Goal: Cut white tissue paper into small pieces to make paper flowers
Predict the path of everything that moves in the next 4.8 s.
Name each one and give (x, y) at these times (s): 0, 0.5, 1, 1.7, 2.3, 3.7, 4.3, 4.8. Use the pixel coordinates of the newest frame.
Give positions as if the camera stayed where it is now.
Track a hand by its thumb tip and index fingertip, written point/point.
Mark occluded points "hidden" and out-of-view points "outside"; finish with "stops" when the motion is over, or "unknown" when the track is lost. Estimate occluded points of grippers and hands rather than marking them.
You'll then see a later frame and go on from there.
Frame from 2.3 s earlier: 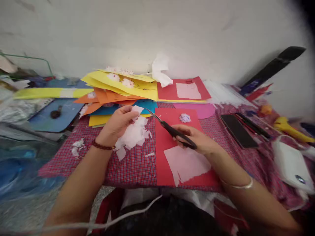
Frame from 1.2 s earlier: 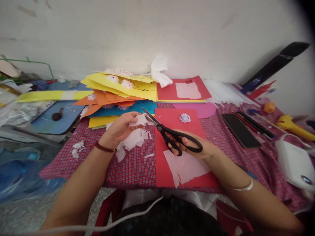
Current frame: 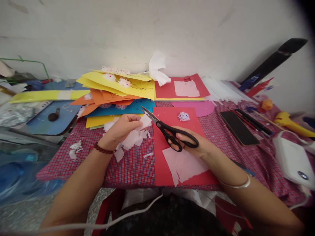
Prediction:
black-handled scissors: (167, 129) (166, 130) (168, 131) (165, 137) (165, 137) (207, 121) (202, 116) (209, 123)
small white tissue strip: (146, 121) (146, 122) (135, 109) (143, 120) (141, 120) hidden hidden hidden
small white tissue square: hidden hidden (167, 114) (167, 114) (167, 114) (167, 114) (153, 113) (149, 133)
left hand: (143, 127)/(142, 128) (144, 127)/(140, 129) (139, 113)/(134, 116) (140, 124)/(140, 125) (134, 122)/(136, 115) (159, 111)/(159, 114) (153, 117)/(150, 116) (149, 132)/(150, 130)
right hand: (175, 135)/(167, 134) (172, 137)/(167, 136) (172, 143)/(162, 129) (166, 145)/(157, 134) (164, 148)/(159, 134) (210, 123)/(205, 114) (213, 125)/(209, 114) (215, 132)/(214, 122)

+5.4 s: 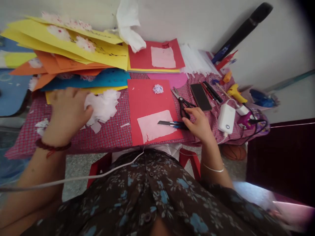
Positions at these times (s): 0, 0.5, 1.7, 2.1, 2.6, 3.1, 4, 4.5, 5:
blue and black utility knife: (175, 125) (182, 120) (192, 122) stops
left hand: (92, 105)/(95, 94) (150, 129)/(152, 123) (146, 138)/(151, 139) (143, 141)/(147, 140) (140, 127)/(139, 128) (139, 126)/(138, 123) (137, 125)/(135, 121) stops
right hand: (183, 118)/(183, 109) (183, 126)/(181, 119) (174, 127)/(173, 129) (170, 134)/(168, 135) (168, 124)/(166, 126) (165, 121)/(163, 122) (168, 124)/(168, 123) (168, 122)/(171, 126) (169, 125)/(171, 128)

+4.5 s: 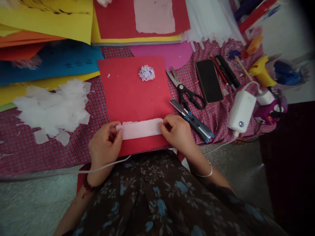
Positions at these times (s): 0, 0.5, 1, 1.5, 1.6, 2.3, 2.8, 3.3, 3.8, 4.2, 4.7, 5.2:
white tissue sheet: (141, 129) (142, 131) (143, 132) (143, 131) (143, 131) (142, 130) (141, 131) (144, 134) (142, 129) (142, 129) (142, 130) (151, 128)
left hand: (120, 130)/(118, 124) (121, 129)/(118, 124) (122, 132)/(121, 127) (122, 130)/(122, 125) (122, 129)/(121, 125) (153, 155)/(157, 136) (144, 145)/(148, 137) (146, 130)/(141, 135) (121, 120)/(123, 113) (150, 166)/(157, 142) (139, 163)/(136, 141) (151, 130)/(151, 125)
right hand: (161, 123)/(164, 129) (162, 127)/(164, 132) (164, 132)/(160, 126) (163, 128)/(161, 124) (163, 128)/(161, 123) (164, 126)/(162, 118) (162, 128)/(159, 131) (160, 130)/(155, 122) (159, 125)/(153, 117) (160, 125)/(152, 117) (160, 125)/(152, 118) (192, 128)/(192, 116)

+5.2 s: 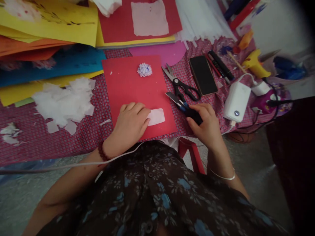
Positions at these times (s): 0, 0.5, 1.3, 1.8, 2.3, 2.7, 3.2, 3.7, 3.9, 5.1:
white tissue sheet: (149, 118) (146, 119) (145, 121) (150, 121) (144, 126) (144, 126) (142, 125) stops
blue and black utility knife: (186, 109) (187, 110) (181, 119) (177, 121) (176, 123) (181, 130) (181, 129) (174, 125) (173, 123) (170, 126)
left hand: (148, 119)/(149, 115) (159, 114)/(160, 117) (160, 117)/(164, 115) (157, 110)/(157, 103) (165, 115)/(172, 102) (165, 115)/(172, 102) (154, 117)/(161, 104) (154, 116)/(160, 106) (153, 116)/(161, 106) (148, 118)/(155, 104)
right hand: (188, 118)/(188, 107) (192, 118)/(187, 105) (186, 121)/(177, 114) (181, 122)/(172, 117) (181, 125)/(171, 119) (185, 132)/(177, 124) (185, 132)/(177, 123) (179, 127)/(170, 120) (179, 125)/(170, 118) (176, 130)/(168, 121)

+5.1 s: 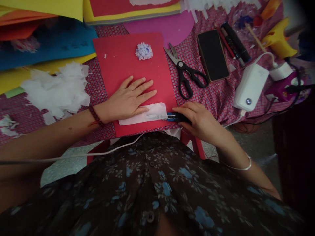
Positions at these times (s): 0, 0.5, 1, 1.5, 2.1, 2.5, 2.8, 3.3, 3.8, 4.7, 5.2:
blue and black utility knife: (173, 117) (171, 117) (170, 125) (170, 124) (161, 122) (164, 127) (164, 128) (158, 123) (151, 124) stops
left hand: (149, 108)/(156, 93) (150, 109)/(157, 93) (149, 109)/(158, 94) (144, 112)/(152, 96) (144, 113)/(152, 96) (143, 109)/(151, 94) (139, 112)/(147, 96) (137, 117)/(148, 97) (138, 116)/(148, 97) (138, 113)/(149, 96) (139, 116)/(147, 97)
right hand: (179, 121)/(171, 112) (175, 120)/(165, 115) (174, 130)/(168, 123) (174, 127)/(167, 120) (166, 125)/(158, 120) (170, 133)/(165, 125) (171, 132)/(164, 125) (164, 127)/(155, 119) (157, 130)/(148, 122) (159, 128)/(149, 120) (159, 127)/(150, 119)

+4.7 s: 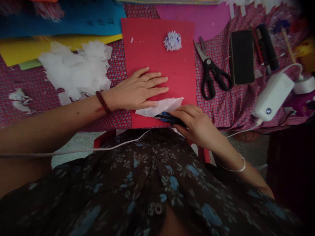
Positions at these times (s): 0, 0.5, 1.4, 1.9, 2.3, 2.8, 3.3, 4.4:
left hand: (159, 106)/(170, 90) (159, 109)/(168, 91) (159, 105)/(167, 90) (158, 103)/(166, 89) (147, 112)/(155, 93) (153, 104)/(160, 87) (144, 104)/(155, 85) (140, 112)/(148, 110)
right hand: (176, 124)/(167, 115) (176, 123)/(168, 114) (171, 121)/(163, 112) (182, 123)/(173, 115) (182, 124)/(171, 114) (178, 121)/(167, 112) (183, 121)/(171, 112) (176, 121)/(164, 113)

